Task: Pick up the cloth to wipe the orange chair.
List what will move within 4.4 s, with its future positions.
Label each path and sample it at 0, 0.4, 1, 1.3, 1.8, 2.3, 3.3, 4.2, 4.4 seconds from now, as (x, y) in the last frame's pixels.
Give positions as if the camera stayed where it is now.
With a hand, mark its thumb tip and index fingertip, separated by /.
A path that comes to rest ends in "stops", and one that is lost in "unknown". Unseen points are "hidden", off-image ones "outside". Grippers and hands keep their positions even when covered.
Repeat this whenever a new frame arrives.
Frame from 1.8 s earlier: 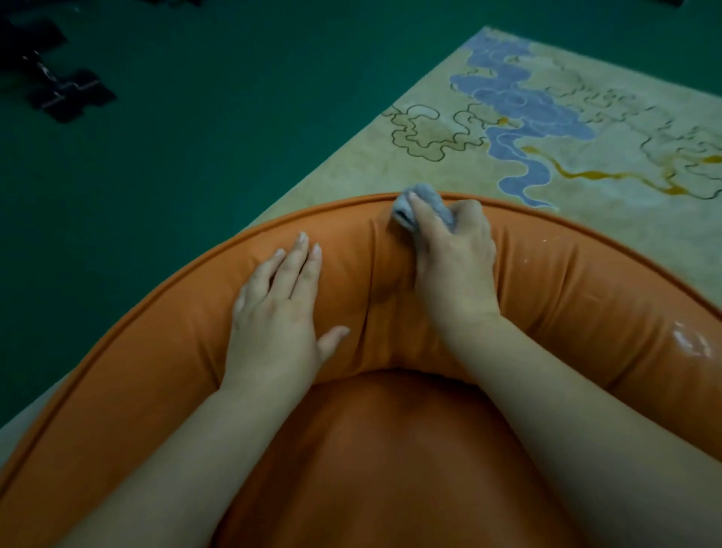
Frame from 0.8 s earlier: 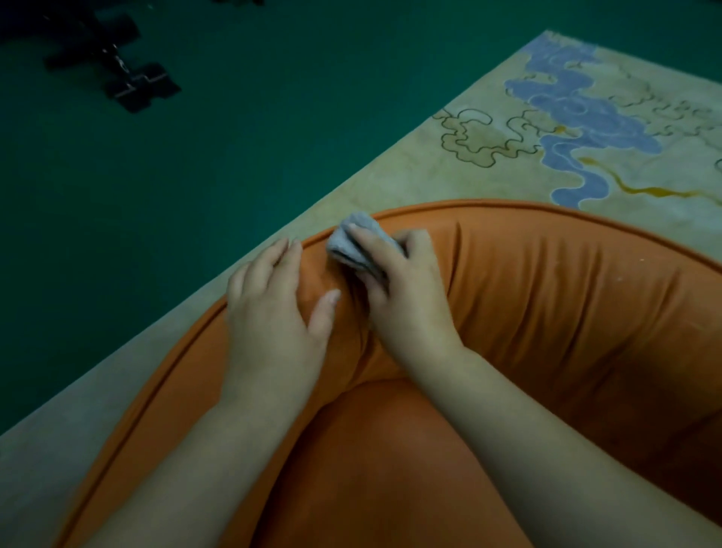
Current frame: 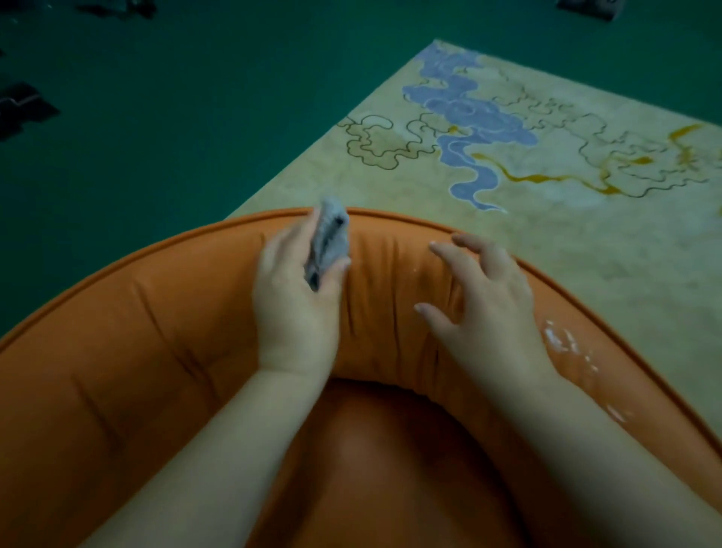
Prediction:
small gray cloth: (328, 240) (369, 278) (398, 246) (410, 235) (440, 246) (479, 276) (484, 263) (530, 290) (601, 396)
left hand: (339, 259)/(313, 204) (358, 299)/(368, 266) (403, 280)/(400, 241) (409, 268)/(412, 228) (438, 263)/(448, 233) (476, 301)/(492, 271) (473, 305)/(489, 261) (517, 315)/(530, 276) (573, 423)/(604, 391)
right hand: (418, 311)/(437, 244) (443, 325)/(475, 240) (444, 327)/(474, 242) (451, 333)/(477, 243) (471, 341)/(505, 254) (490, 350)/(535, 256) (545, 400)/(605, 302) (569, 435)/(633, 333) (584, 455)/(651, 352)

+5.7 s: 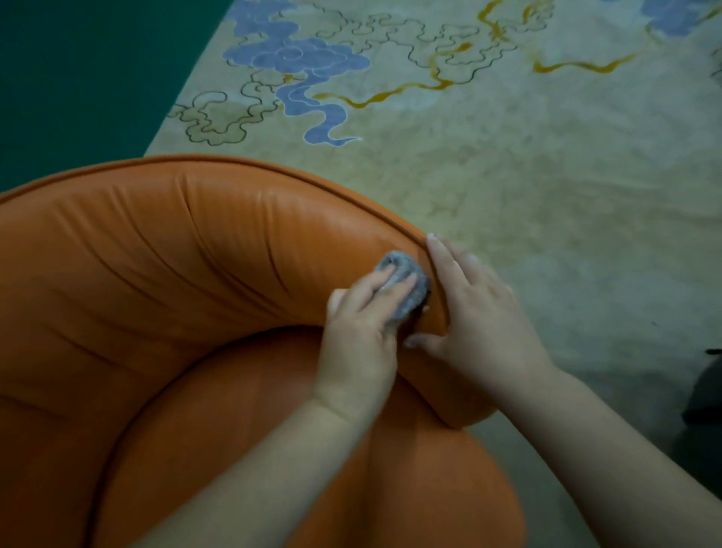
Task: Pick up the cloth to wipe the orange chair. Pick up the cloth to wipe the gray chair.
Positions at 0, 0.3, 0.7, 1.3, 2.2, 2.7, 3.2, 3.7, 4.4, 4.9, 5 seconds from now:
small gray cloth: (403, 285) (357, 236) (369, 242) (452, 333) (458, 381) (448, 422) (456, 388) (359, 497) outside outside outside
left hand: (385, 317)/(408, 275) (345, 264)/(360, 224) (352, 271)/(366, 229) (429, 358)/(461, 337) (433, 401)/(463, 381) (456, 442)/(461, 410) (456, 406)/(465, 374) (374, 470)/(373, 445) outside outside outside
right hand: (405, 348)/(428, 233) (422, 366)/(458, 253) (433, 377)/(480, 269) (459, 384)/(499, 285) (478, 405)/(509, 303) (471, 420)/(512, 304) (484, 416)/(512, 303) (479, 448)/(498, 356) outside outside outside

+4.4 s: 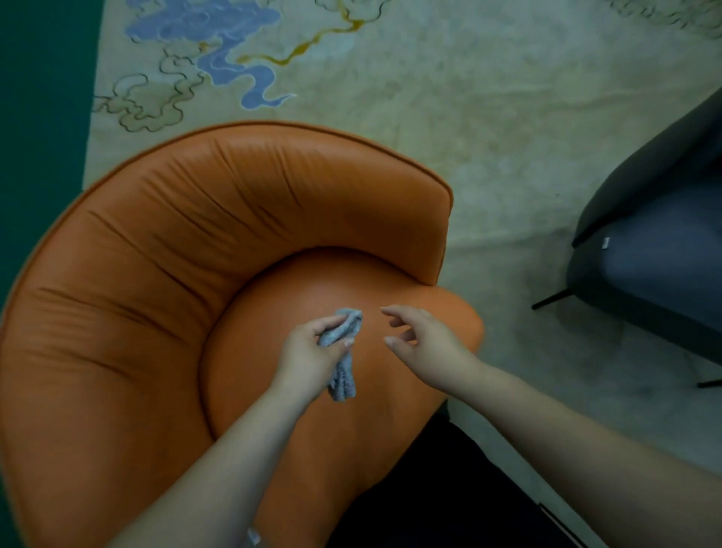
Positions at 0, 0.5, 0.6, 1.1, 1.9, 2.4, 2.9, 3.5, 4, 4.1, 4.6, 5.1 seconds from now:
small gray cloth: (342, 350) (464, 354) (500, 353) outside outside outside outside outside outside outside outside outside
left hand: (353, 338)/(351, 314) (441, 372)/(458, 326) (475, 367)/(494, 326) (658, 368)/(650, 337) outside outside outside outside (713, 240)/(711, 217) (714, 241)/(711, 218) (717, 240)/(715, 218) (699, 241)/(698, 217)
right hand: (383, 336)/(379, 305) (454, 345)/(469, 305) (496, 349)/(508, 309) outside outside outside outside outside outside outside outside outside

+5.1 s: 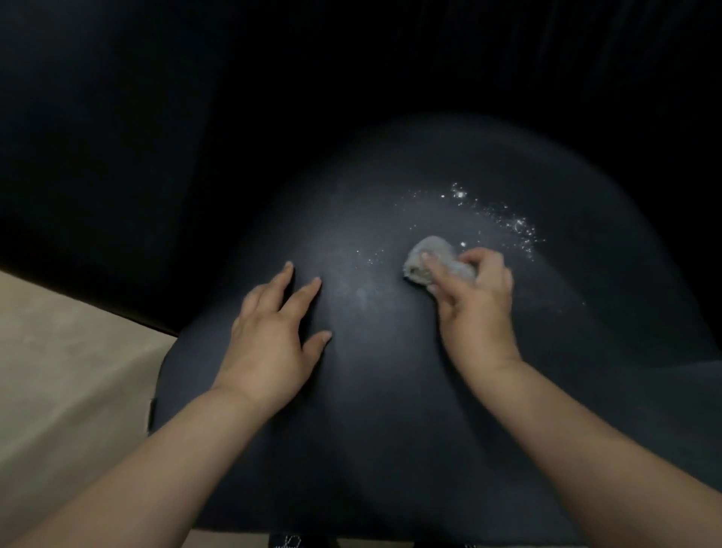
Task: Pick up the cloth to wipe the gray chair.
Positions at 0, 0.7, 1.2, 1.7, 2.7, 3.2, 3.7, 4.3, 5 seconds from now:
small gray cloth: (434, 263) (408, 203) (482, 167) (491, 160) (456, 234) (513, 231) (624, 258) (497, 324) (423, 383)
left hand: (327, 332)/(315, 275) (337, 311)/(306, 250) (390, 291)/(355, 223) (432, 291)/(381, 205) (427, 292)/(383, 210) (469, 320)/(441, 242) (468, 332)/(445, 256) (418, 342)/(417, 287) (361, 397)/(372, 338)
right hand: (431, 281)/(425, 254) (396, 215)/(399, 195) (479, 186)/(475, 151) (488, 152)/(509, 158) (457, 251)/(446, 222) (521, 242)/(511, 222) (617, 278)/(622, 248) (507, 358)/(491, 316) (423, 419)/(408, 372)

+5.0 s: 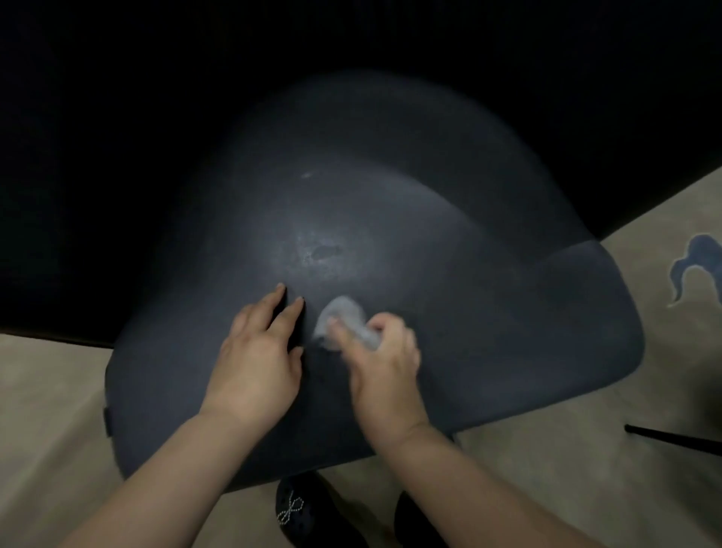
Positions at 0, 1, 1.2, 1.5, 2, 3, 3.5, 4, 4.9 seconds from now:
small gray cloth: (344, 323) (288, 279) (288, 252) (352, 148) (333, 126) (230, 143) (314, 98) (417, 74) (541, 168)
left hand: (295, 350)/(294, 297) (184, 361)/(185, 308) (214, 323)/(215, 272) (261, 267)/(256, 221) (251, 236)/(239, 198) (228, 258)/(179, 229) (316, 180)/(277, 142) (381, 156)/(351, 113) (421, 184)/(406, 144)
right hand: (352, 353)/(327, 317) (302, 293)/(269, 271) (299, 264)/(268, 242) (347, 152)/(354, 138) (331, 135)/(331, 123) (245, 155)/(211, 136) (320, 113)/(305, 90) (413, 84)/(418, 61) (527, 181)/(542, 156)

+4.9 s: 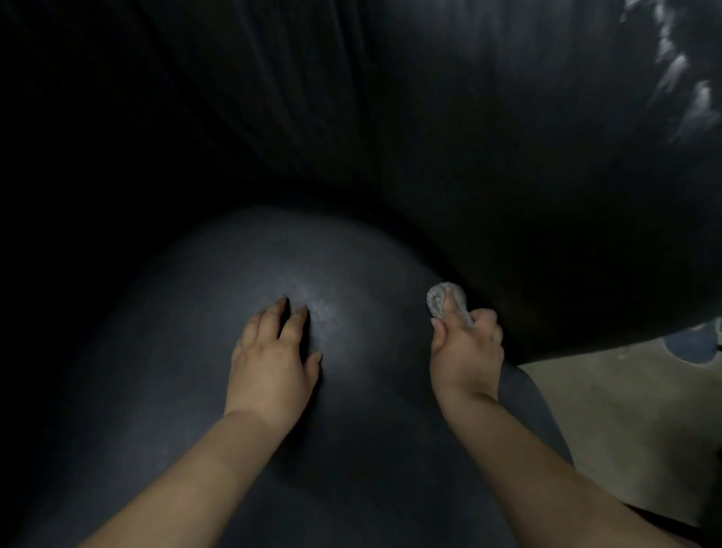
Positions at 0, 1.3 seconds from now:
small gray cloth: (449, 304) (716, 12)
left hand: (320, 349)/(301, 302) (681, 112)/outside
right hand: (436, 320)/(449, 289) outside

